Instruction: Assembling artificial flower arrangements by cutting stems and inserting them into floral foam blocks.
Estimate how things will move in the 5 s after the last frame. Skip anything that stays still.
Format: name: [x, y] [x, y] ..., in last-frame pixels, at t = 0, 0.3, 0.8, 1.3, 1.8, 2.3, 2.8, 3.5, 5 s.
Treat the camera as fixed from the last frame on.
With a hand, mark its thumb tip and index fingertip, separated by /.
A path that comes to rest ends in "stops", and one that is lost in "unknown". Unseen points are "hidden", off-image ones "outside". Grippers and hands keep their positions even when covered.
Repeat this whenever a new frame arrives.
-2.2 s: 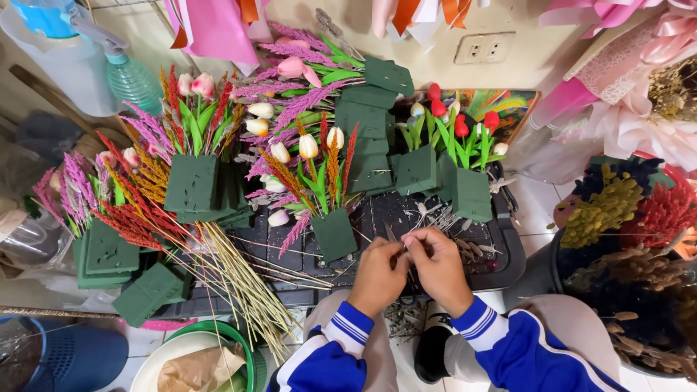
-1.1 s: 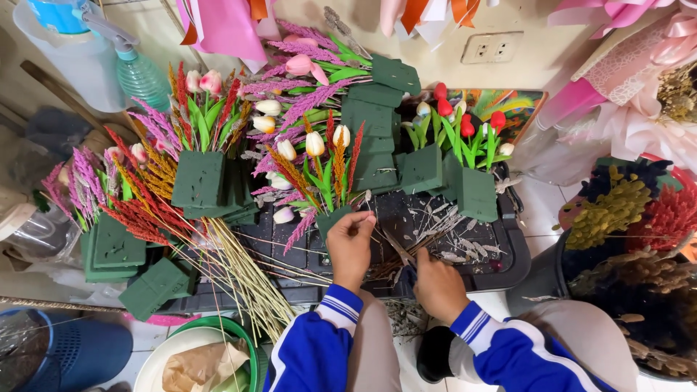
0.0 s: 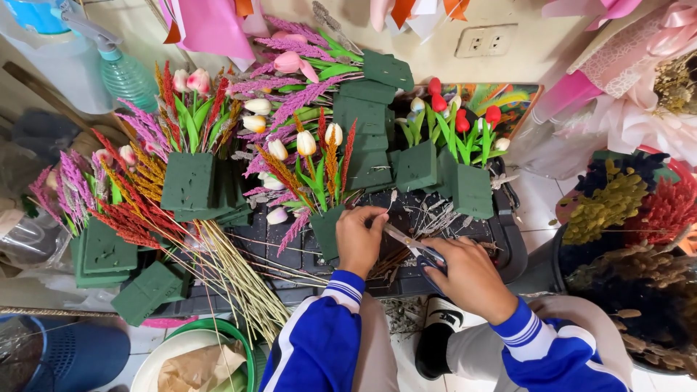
scissors with dark blue handles: [415, 247] [414, 251] [411, 264] hidden hidden hidden hidden hidden [413, 259]
short gray dried grass sprig: [389, 207] [387, 202] [394, 212] [359, 177] [345, 185] [345, 184] [343, 189] [362, 204] hidden
left hand: [384, 216]/[385, 213] [383, 214]/[384, 211] [385, 227]/[374, 221] [336, 231]/[310, 231] [336, 240]/[310, 240] [337, 241]/[320, 240] [334, 242]/[321, 239] [336, 235]/[326, 227] [333, 243]/[320, 233]
right hand: [429, 270]/[420, 244] [429, 273]/[424, 254] [396, 222]/[393, 220] [351, 186]/[353, 183] [341, 196]/[342, 193] [343, 200]/[341, 199] [340, 205]/[341, 202] [359, 218]/[364, 209] [427, 277]/[431, 267]

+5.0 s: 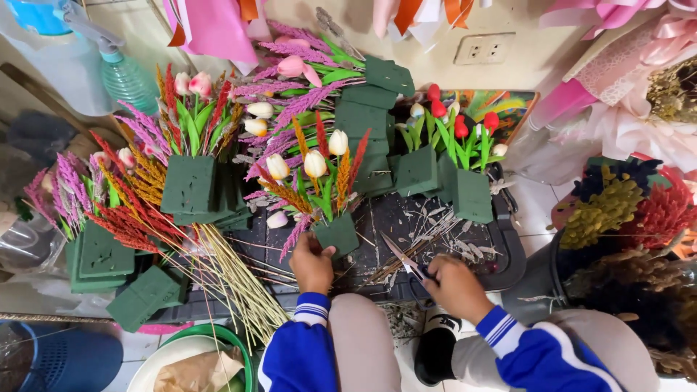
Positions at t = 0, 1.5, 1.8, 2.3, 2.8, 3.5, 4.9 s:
scissors with dark blue handles: [412, 266] [456, 292] [486, 305] [446, 288] [463, 302] [458, 309] [473, 240]
long branching gray dried grass stem: hidden [419, 241] [417, 238] [419, 238] [426, 241] [444, 263] [398, 139]
left hand: [331, 249]/[318, 240] [379, 270]/[373, 264] [379, 269]/[377, 260] [384, 260]/[385, 249] [385, 263]/[390, 261] [420, 293]/[424, 301] [399, 228]/[402, 230]
right hand: [425, 284]/[430, 273] [474, 306]/[477, 297] [504, 319]/[509, 312] [456, 296]/[457, 300] [470, 311]/[477, 307] [469, 321]/[477, 319] [469, 273]/[472, 261]

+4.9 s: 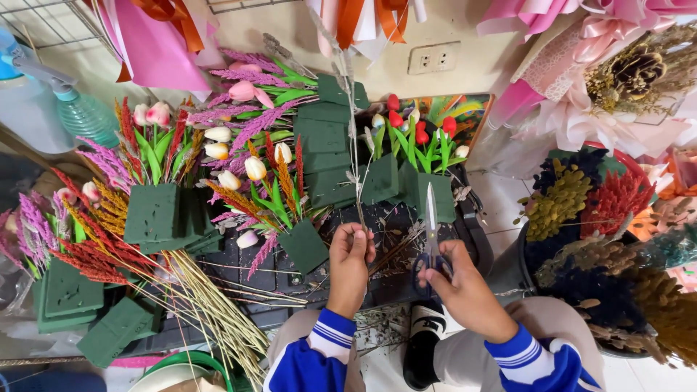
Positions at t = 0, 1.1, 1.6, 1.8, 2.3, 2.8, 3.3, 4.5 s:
scissors with dark blue handles: [431, 237] [401, 258] [400, 258] [402, 258] [398, 262] [406, 255] [408, 252] [418, 243]
long branching gray dried grass stem: [353, 147] [380, 158] [382, 159] [382, 160] [379, 159] [385, 157] [388, 156] [380, 156]
right hand: [429, 269]/[432, 257] [402, 281]/[391, 262] [402, 281]/[391, 262] [401, 282]/[392, 261] [400, 285]/[391, 268] [407, 275]/[396, 258] [412, 268]/[399, 256] [418, 261]/[406, 251]

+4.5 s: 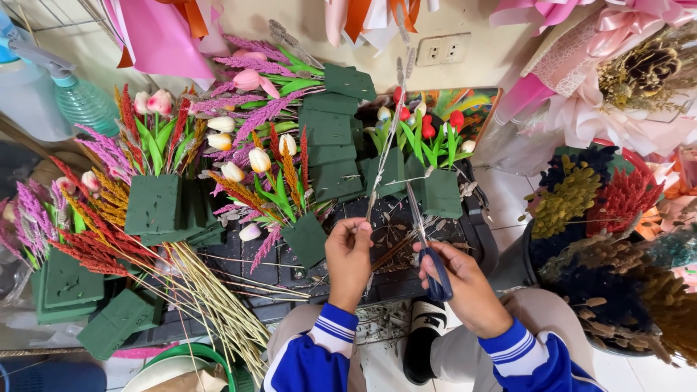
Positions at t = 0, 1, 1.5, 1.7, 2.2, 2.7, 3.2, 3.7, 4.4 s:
scissors with dark blue handles: [424, 240] [407, 180] [412, 184] [415, 187] [412, 204] [388, 202] [411, 228] [400, 275] [400, 279]
long branching gray dried grass stem: [387, 150] [394, 155] [382, 157] [379, 158] [362, 156] [357, 155] [359, 154] [343, 150] [359, 150]
left hand: [365, 223]/[368, 224] [366, 230]/[378, 229] [359, 227]/[366, 226] [357, 227]/[362, 225] [355, 226]/[357, 226] [376, 237]/[372, 223] [372, 220]/[372, 217] [360, 213]/[364, 213] [363, 214]/[367, 215]
right hand: [424, 258]/[412, 248] [384, 203]/[396, 174] [386, 206]/[398, 186] [389, 210]/[402, 190] [388, 231]/[402, 203] [372, 229]/[384, 204] [395, 252]/[403, 233] [399, 298]/[401, 294] [398, 297]/[399, 302]

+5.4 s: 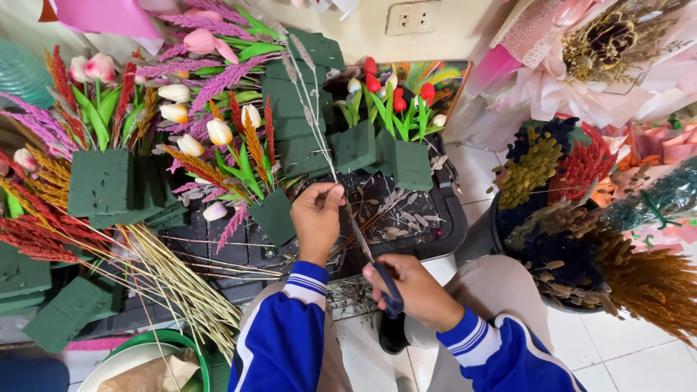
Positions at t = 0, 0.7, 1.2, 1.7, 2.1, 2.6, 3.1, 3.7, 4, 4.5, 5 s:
scissors with dark blue handles: [369, 255] [372, 257] [369, 265] [370, 263] [370, 268] [385, 242] [382, 244] stops
long branching gray dried grass stem: [317, 125] [316, 127] [295, 123] [291, 123] [291, 120] [325, 120] [331, 118] [314, 119] [308, 118] [271, 131] [222, 172]
left hand: [339, 188]/[340, 189] [337, 189]/[339, 190] [326, 186]/[330, 187] [322, 185]/[327, 186] [320, 185]/[324, 185] [337, 194]/[339, 195] [339, 195]/[339, 196] [333, 194]/[335, 196] [330, 195]/[334, 194] [319, 196]/[328, 194] [281, 213]/[288, 214]
right hand: [365, 268]/[369, 283] [367, 270]/[376, 288] [367, 277]/[372, 295] [366, 277]/[375, 296] [368, 286]/[372, 298] [381, 257]/[374, 259] [378, 261]/[373, 261] [375, 266]/[370, 264] stops

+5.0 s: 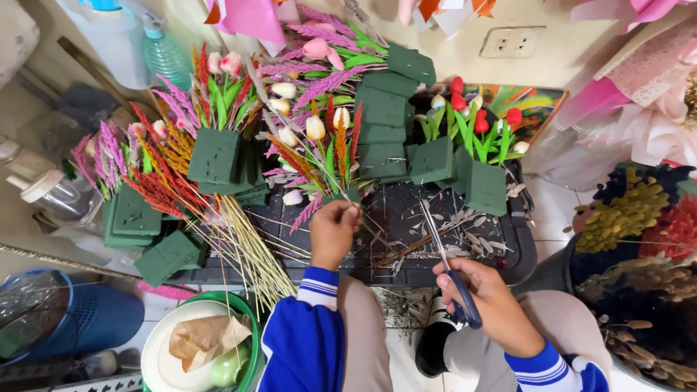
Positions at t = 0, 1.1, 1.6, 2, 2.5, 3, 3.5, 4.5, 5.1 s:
scissors with dark blue handles: [444, 259] [434, 262] [417, 264] [424, 221] [421, 231] [425, 236] [422, 273] [421, 271] [423, 267]
long branching gray dried grass stem: [310, 163] [347, 179] [339, 182] [384, 186] [393, 190] [380, 192] [383, 176] [384, 173] [388, 170]
left hand: [353, 209]/[360, 211] [374, 237]/[375, 241] [369, 242]/[371, 246] [407, 265]/[410, 263] [396, 245]/[405, 241] [387, 218]/[391, 217] [390, 207]/[391, 214] stops
right hand: [439, 279]/[433, 274] [431, 284]/[425, 280] [415, 285]/[412, 280] [406, 249]/[416, 222] [406, 255]/[415, 228] [412, 260]/[418, 244] [420, 292]/[419, 295] [424, 290]/[418, 295] [420, 282]/[423, 294]

